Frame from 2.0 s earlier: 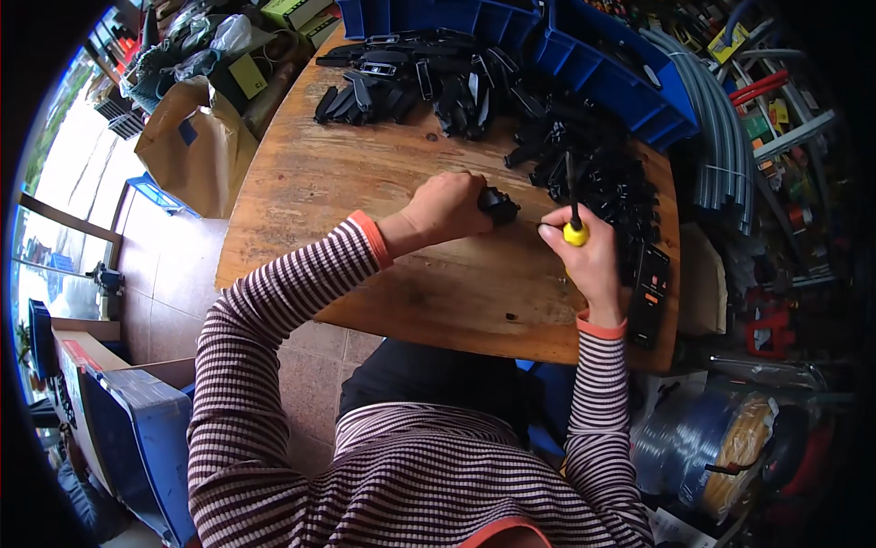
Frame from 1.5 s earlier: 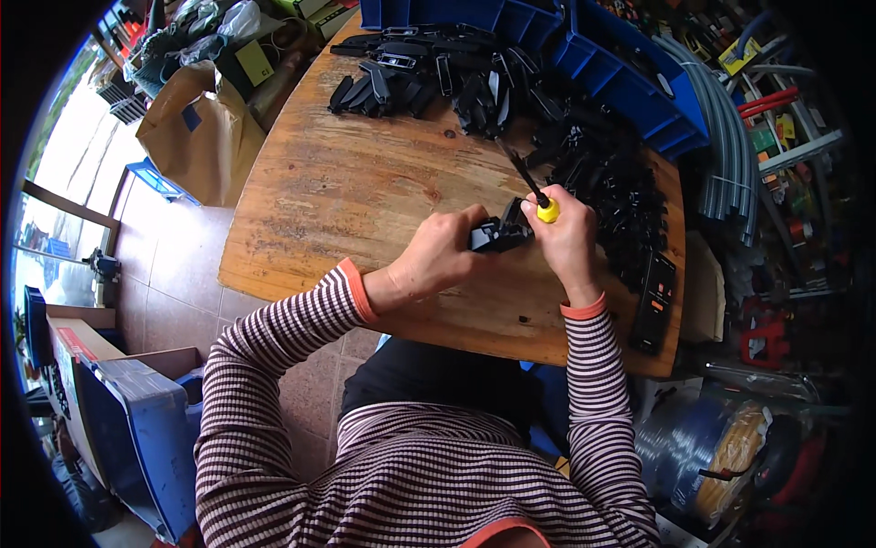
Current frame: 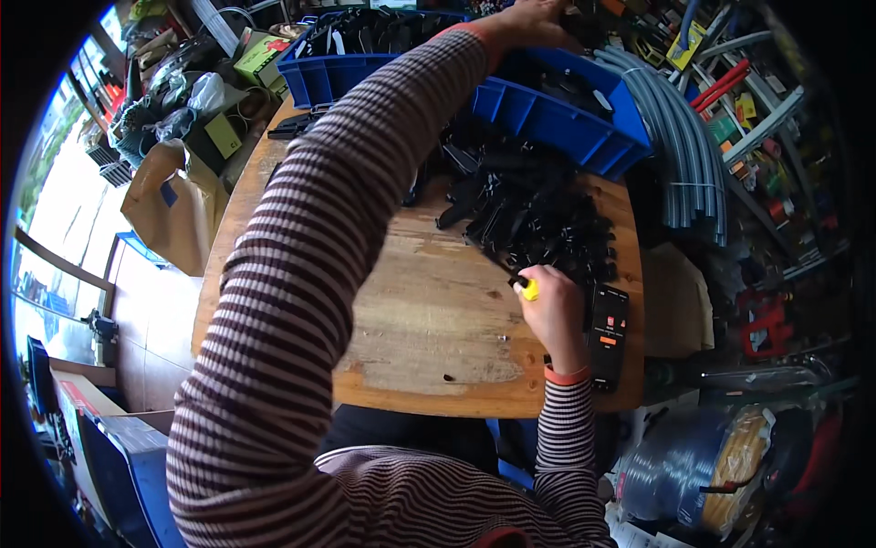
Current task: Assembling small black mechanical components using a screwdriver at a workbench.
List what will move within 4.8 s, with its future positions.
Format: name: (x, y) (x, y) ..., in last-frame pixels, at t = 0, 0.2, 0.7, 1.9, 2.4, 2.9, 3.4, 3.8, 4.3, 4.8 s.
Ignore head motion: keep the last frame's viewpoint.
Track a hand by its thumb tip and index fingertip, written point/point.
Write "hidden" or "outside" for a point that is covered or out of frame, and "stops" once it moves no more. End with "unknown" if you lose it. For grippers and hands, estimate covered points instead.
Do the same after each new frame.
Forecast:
yellow-handled screwdriver: (526, 286) (534, 286) (519, 274) (454, 292) (451, 290) (560, 236) (544, 291) (528, 280) (503, 270) (478, 274)
oblong black plastic part: hidden hidden (436, 303) (431, 289) (430, 287) (432, 282) hidden hidden hidden hidden
oblong black plastic part: hidden hidden hidden hidden hidden hidden hidden (442, 308) (440, 300) (396, 297)
left hand: (577, 41)/(578, 16) (504, 156)/(504, 143) (436, 286)/(453, 289) (418, 341)/(435, 324) (415, 341)/(436, 324) (429, 327)/(453, 313) (393, 173)/(385, 156) (426, 291)/(449, 279) (422, 318)/(463, 301) (397, 322)/(418, 301)
right hand: (523, 282)/(525, 271) (526, 286)/(532, 274) (496, 273)/(507, 266) (446, 281)/(442, 273) (444, 285)/(440, 277) (504, 222)/(509, 216) (533, 297)/(538, 281) (520, 283)/(528, 273) (480, 271)/(493, 265) (454, 273)/(463, 263)

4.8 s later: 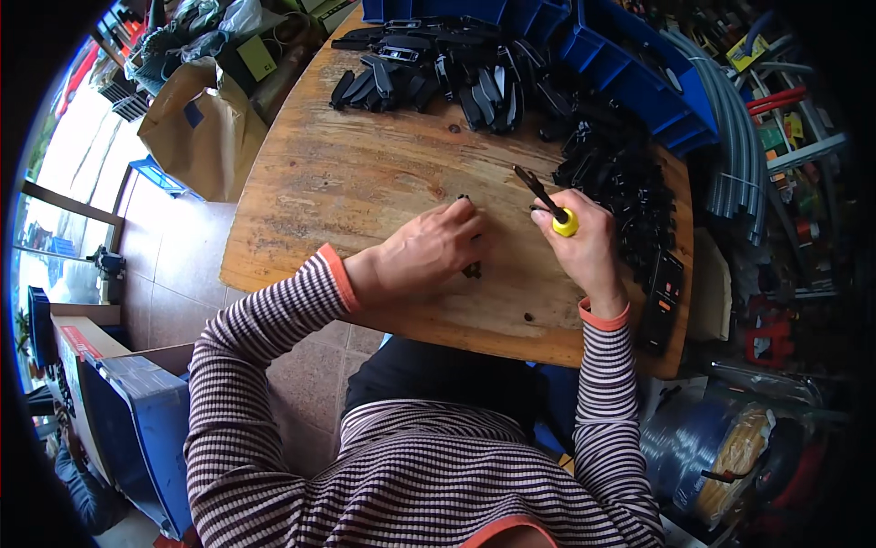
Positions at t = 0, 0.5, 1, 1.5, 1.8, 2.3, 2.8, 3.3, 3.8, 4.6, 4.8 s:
yellow-handled screwdriver: (563, 219) (561, 218) (549, 223) (659, 218) (615, 271) (606, 259) (557, 229) (519, 239) (615, 195) (510, 213) (493, 209)
oblong black plastic part: (468, 233) (522, 230) (518, 234) (518, 251) (520, 158) hidden hidden hidden hidden hidden hidden
bunch of black plastic parts: hidden hidden hidden hidden hidden (489, 139) (492, 251) (505, 271) (503, 261) (424, 212) (439, 232)
left hand: (467, 261)/(493, 240) (506, 269)/(522, 255) (501, 280)/(512, 266) (513, 250)/(533, 239) (515, 170)/(521, 154) (485, 150)/(484, 133) (478, 267)/(491, 243) (482, 297)/(499, 261) (484, 291)/(499, 263) (410, 225)/(413, 208) (433, 241)/(436, 222)
right hand: (537, 215)/(549, 206) (539, 212)/(546, 203) (534, 217)/(539, 208) (624, 211)/(627, 208) (600, 269)/(607, 258) (594, 264)/(599, 253) (534, 220)/(544, 218) (516, 227)/(520, 218) (559, 176)/(565, 176) (497, 214)/(504, 203) (495, 208)/(502, 198)

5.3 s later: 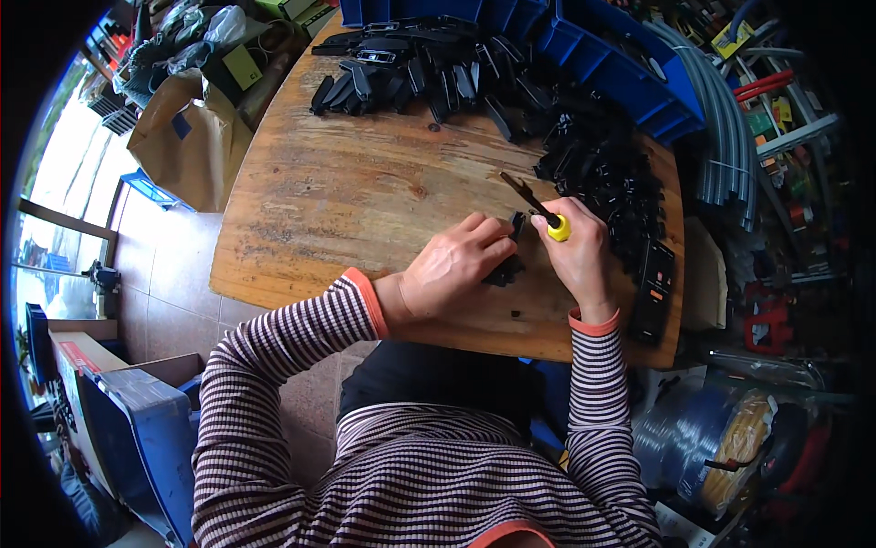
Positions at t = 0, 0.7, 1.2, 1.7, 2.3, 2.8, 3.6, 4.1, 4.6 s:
yellow-handled screwdriver: (556, 225) (532, 234) (528, 236) (660, 204) (574, 263) (606, 253) (538, 241) (666, 226) (593, 258)
bunch of black plastic parts: (508, 253) (509, 264) (508, 268) (515, 260) outside hidden hidden hidden hidden
oblong black plastic part: hidden hidden hidden hidden hidden (508, 201) (514, 248) (518, 235) (537, 188)
left hand: (491, 280)/(512, 249) (489, 286)/(518, 258) (488, 288)/(515, 262) (493, 273)/(522, 252) (644, 21)/outside (493, 197)/(518, 198) (487, 295)/(512, 277) (497, 284)/(525, 275) (530, 214)/(538, 198)
right hand: (538, 220)/(546, 211) (530, 230)/(529, 220) (530, 228)/(530, 217) (611, 174)/(613, 173) (561, 267)/(568, 251) (576, 246)/(589, 241) (532, 238)/(534, 228) (618, 189)/(623, 188) (583, 256)/(593, 249)

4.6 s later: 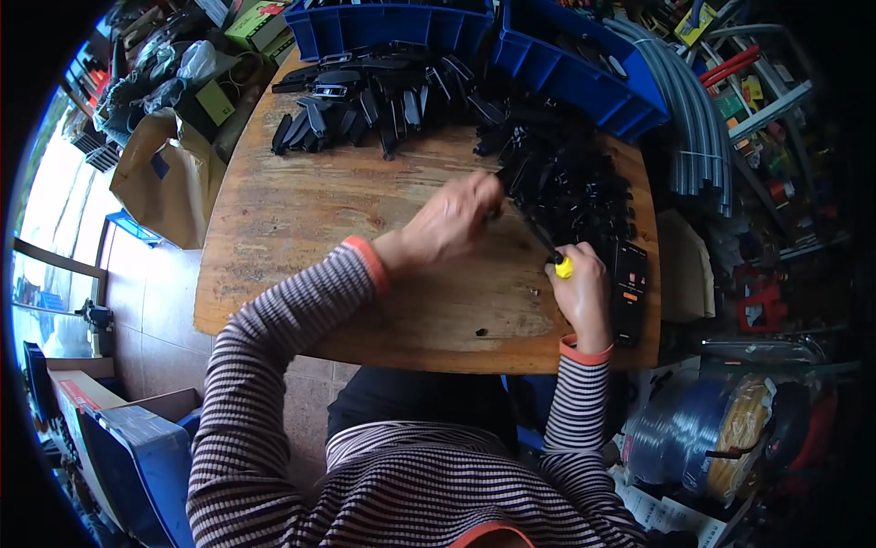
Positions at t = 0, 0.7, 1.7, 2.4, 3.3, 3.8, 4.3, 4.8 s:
yellow-handled screwdriver: (561, 264) (552, 254) (487, 245) (569, 221) (533, 213) (510, 228) (495, 238) (511, 210)
oblong black plastic part: hidden (470, 244) (472, 261) (492, 234) hidden hidden hidden hidden
bunch of black plastic parts: hidden hidden hidden hidden (446, 259) (472, 262) (475, 278) (473, 271)
left hand: (490, 230)/(496, 213) (445, 291)/(469, 280) (457, 289)/(470, 278) (485, 246)/(502, 226) (446, 274)/(447, 256) (457, 294)/(480, 267) (462, 295)/(482, 272) (457, 300)/(472, 278)
right hand: (551, 264)/(560, 256) (530, 250)/(544, 245) (492, 239)/(488, 232) (549, 213)/(559, 208) (519, 217)/(531, 213) (486, 236)/(491, 225) (489, 236)/(491, 227) (485, 210)/(491, 201)

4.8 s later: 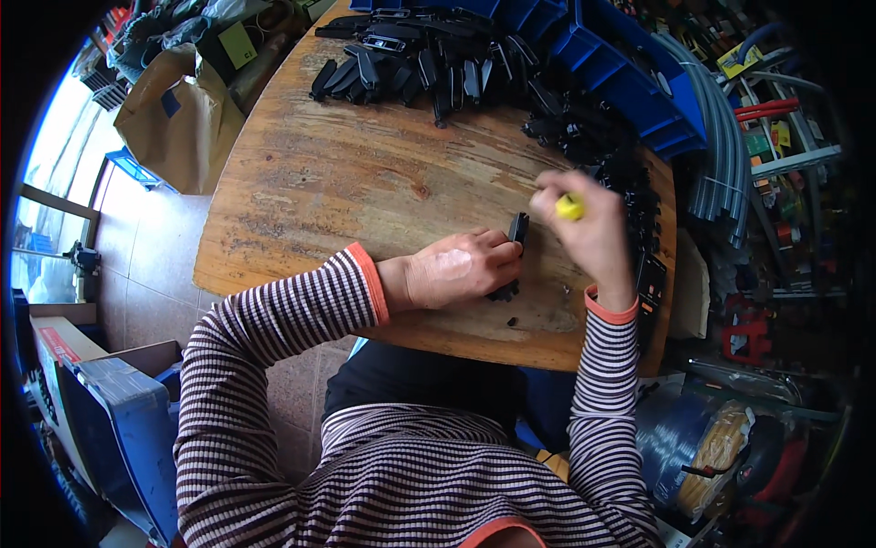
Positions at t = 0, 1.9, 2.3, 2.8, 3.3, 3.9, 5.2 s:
yellow-handled screwdriver: (569, 205) (558, 218) (525, 224) (630, 206) (586, 247) (573, 241) (609, 214)
bunch of black plastic parts: (512, 258) (506, 232) (510, 272) (512, 260) (616, 65) hidden hidden
left hand: (492, 285)/(510, 264) (482, 246)/(494, 223) (490, 288)/(513, 267) (488, 280)/(516, 259) (629, 89)/(639, 66) (462, 119)/(479, 91) (510, 236)/(523, 211)
right hand: (543, 200)/(551, 192) (541, 216)/(552, 215) (527, 215)/(540, 213) (589, 178)/(589, 181) (573, 247)/(584, 235) (567, 240)/(577, 226) (577, 212)/(583, 207)

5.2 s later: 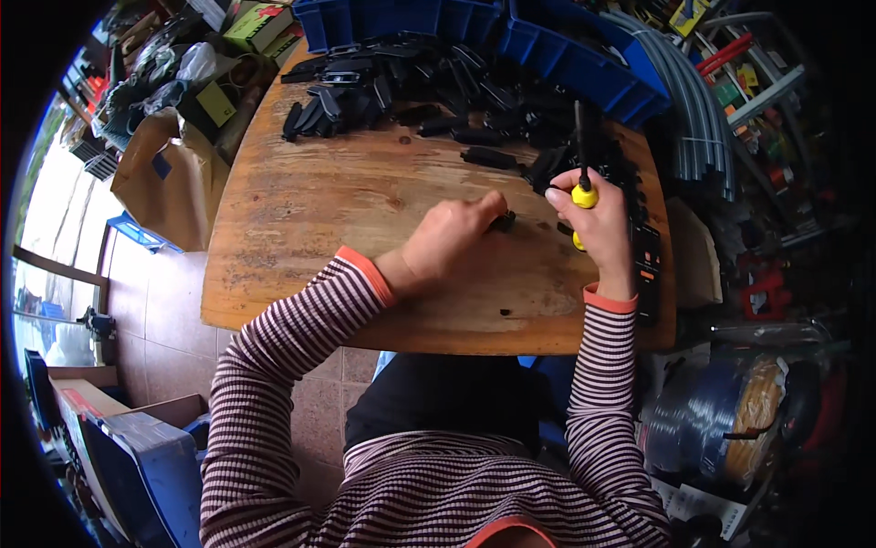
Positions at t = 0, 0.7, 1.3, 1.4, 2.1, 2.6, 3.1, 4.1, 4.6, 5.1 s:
yellow-handled screwdriver: (584, 193) (536, 234) (623, 202) (592, 230) (592, 227) (570, 226) (542, 221) (625, 176) (619, 184) (562, 193)
oblong black plastic part: (501, 221) (517, 235) (516, 228) (522, 239) hidden hidden hidden hidden hidden hidden
oblong black plastic part: (489, 158) (489, 158) (489, 158) (489, 158) (508, 225) (513, 228) (509, 227) (517, 227) (517, 229) (503, 200)
left hand: (494, 235)/(502, 209) (493, 278)/(521, 261) (506, 262)/(535, 251) (501, 237)/(527, 223) (482, 261)/(504, 244) (507, 282)/(525, 269) (505, 281)/(517, 265) (504, 289)/(512, 274) (510, 289)/(531, 274) (490, 210)/(507, 192)
right hand: (553, 199)/(559, 193) (525, 223)/(534, 221) (582, 193)/(584, 192) (578, 221)/(582, 214) (572, 241)/(574, 230) (552, 232)/(562, 217) (526, 217)/(531, 208) (532, 177)/(536, 174) (568, 160)/(575, 163) (552, 194)/(558, 183)

